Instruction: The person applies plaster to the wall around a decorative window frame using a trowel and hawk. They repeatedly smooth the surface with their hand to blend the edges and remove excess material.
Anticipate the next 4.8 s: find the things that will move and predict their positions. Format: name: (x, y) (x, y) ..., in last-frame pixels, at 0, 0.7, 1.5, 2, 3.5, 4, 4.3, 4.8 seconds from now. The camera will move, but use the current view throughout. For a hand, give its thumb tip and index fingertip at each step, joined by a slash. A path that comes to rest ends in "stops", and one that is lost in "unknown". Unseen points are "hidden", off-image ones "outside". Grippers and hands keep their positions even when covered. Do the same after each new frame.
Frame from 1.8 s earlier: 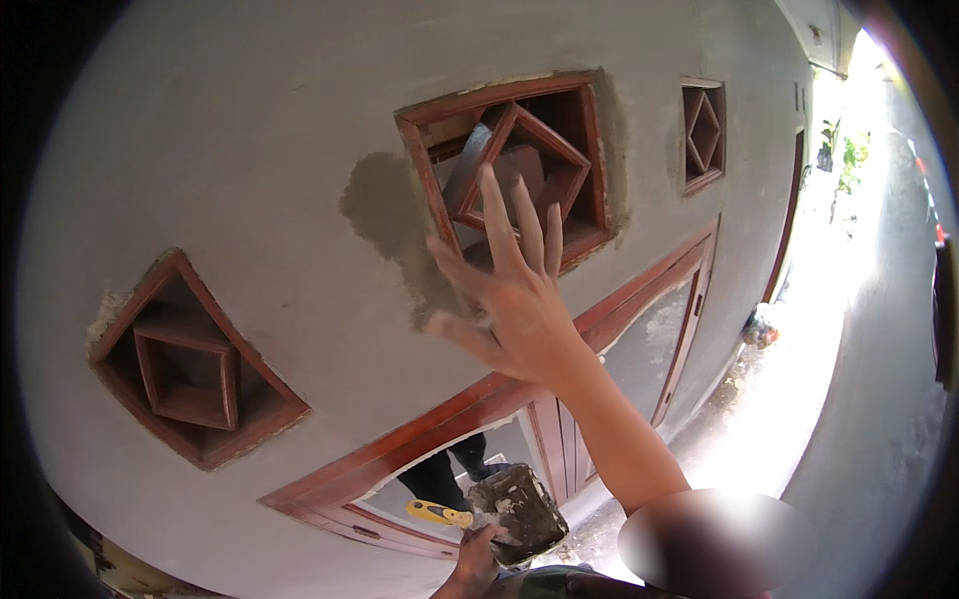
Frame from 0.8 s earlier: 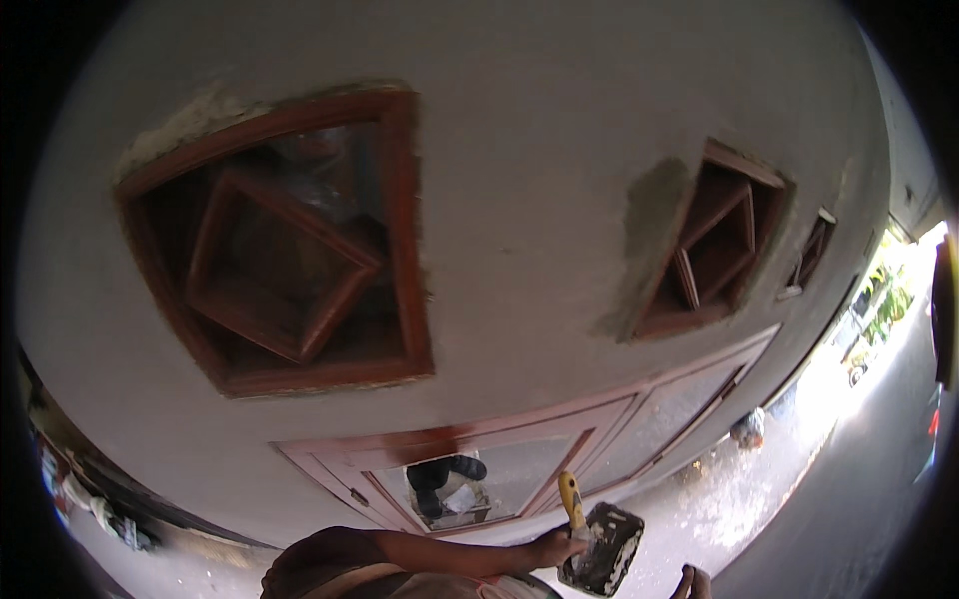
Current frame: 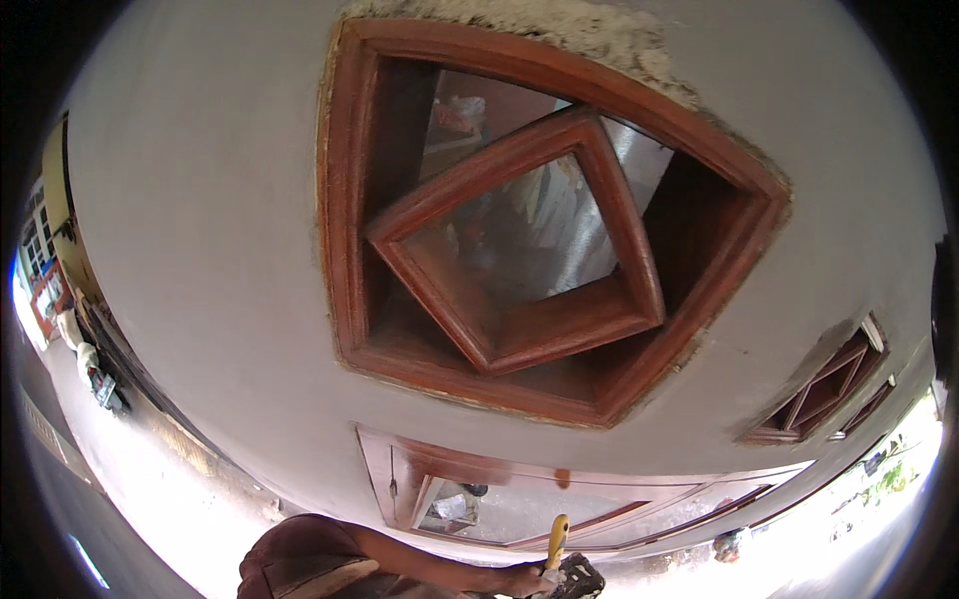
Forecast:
yellow-handled putty knife: (556, 548) (520, 544) (399, 563) (375, 549) (384, 529) (390, 531) (375, 527) (370, 529)
dark plaster-stained tray: (575, 580) (558, 563) (464, 583) (446, 567) (437, 552) (442, 552) stops
left hand: (554, 589)/(560, 589) (532, 571)/(535, 564) (443, 589)/(442, 570) (423, 575)/(424, 551) (420, 558)/(421, 539) (423, 559)/(423, 541) (417, 561)/(421, 546) (414, 563)/(419, 550)
right hand: outside (638, 575)/(632, 583) (581, 565)/(581, 567) (546, 562)/(546, 544) (453, 573)/(445, 570) (454, 570)/(450, 567) (459, 546)/(453, 531) (486, 541)/(479, 533)

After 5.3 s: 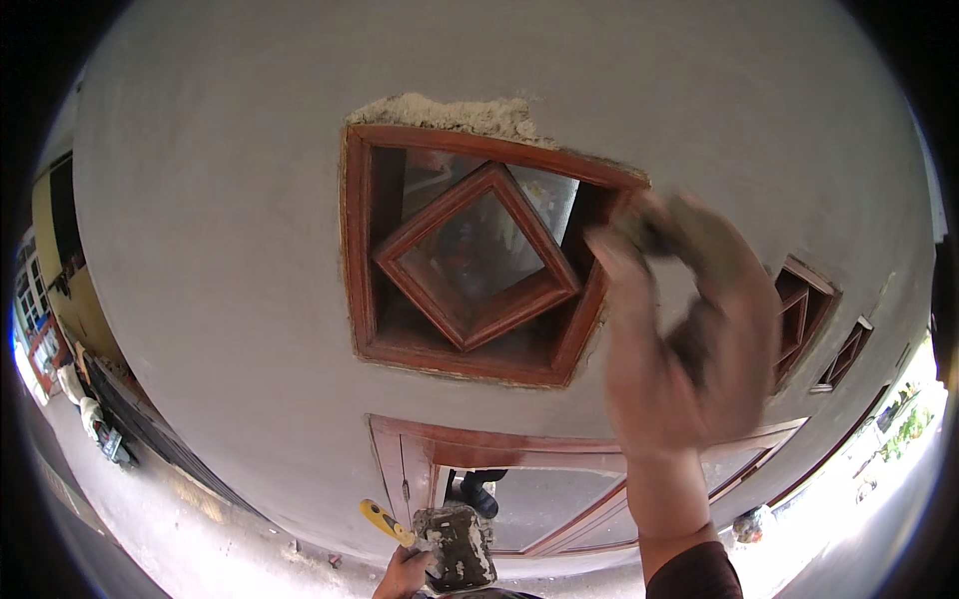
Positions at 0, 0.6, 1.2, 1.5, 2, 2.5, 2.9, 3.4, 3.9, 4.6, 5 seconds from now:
yellow-handled putty knife: (393, 526) (402, 525) (406, 517) (397, 526) (402, 525) (401, 523) (397, 528) (405, 529) (429, 528) (422, 525) (419, 527)
dark plaster-stained tray: (456, 547) (461, 546) (464, 542) (458, 548) (462, 546) (461, 547) (459, 550) (465, 551) (482, 554) (477, 551) (475, 550)
left hand: (434, 557)/(443, 543) (437, 548)/(441, 536) (436, 548)/(438, 539) (436, 545)/(447, 540) (440, 547)/(449, 553) (438, 545)/(448, 541) (437, 548)/(449, 547) (439, 560)/(445, 557) (458, 556)/(464, 551) (457, 559)/(463, 554) (452, 555)/(457, 548)
right hand: (614, 251)/(646, 222) (526, 145)/(527, 127) (526, 107)/outside (542, 105)/outside (529, 150)/(676, 19) (576, 72)/outside (571, 158)/(735, 15) (552, 147)/(680, 0) (548, 135)/(689, 25) (510, 109)/outside (497, 99)/outside

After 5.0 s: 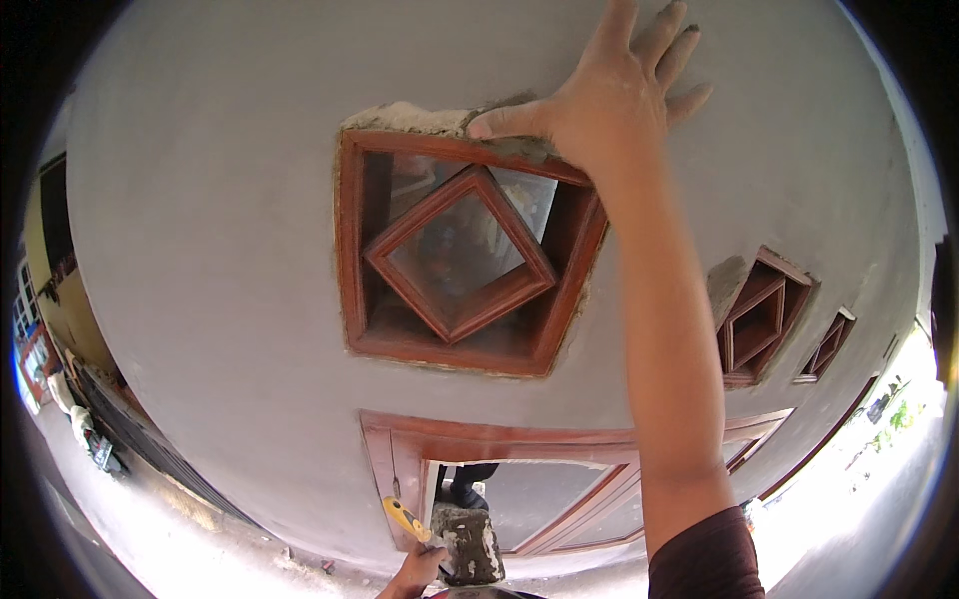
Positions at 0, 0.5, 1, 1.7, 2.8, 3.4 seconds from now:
yellow-handled putty knife: (411, 524) (400, 524) (403, 525) (408, 525) (430, 523) (438, 518)
dark plaster-stained tray: (466, 545) (458, 547) (461, 548) (463, 548) (483, 549) (489, 548)
left hand: (444, 551)/(448, 544) (436, 552)/(445, 550) (437, 553)/(447, 550) (443, 551)/(450, 549) (462, 554)/(468, 551) (469, 553)/(475, 554)
right hand: (485, 105)/outside (505, 106)/outside (501, 107)/outside (497, 97)/outside (538, 146)/outside (533, 121)/(572, 6)

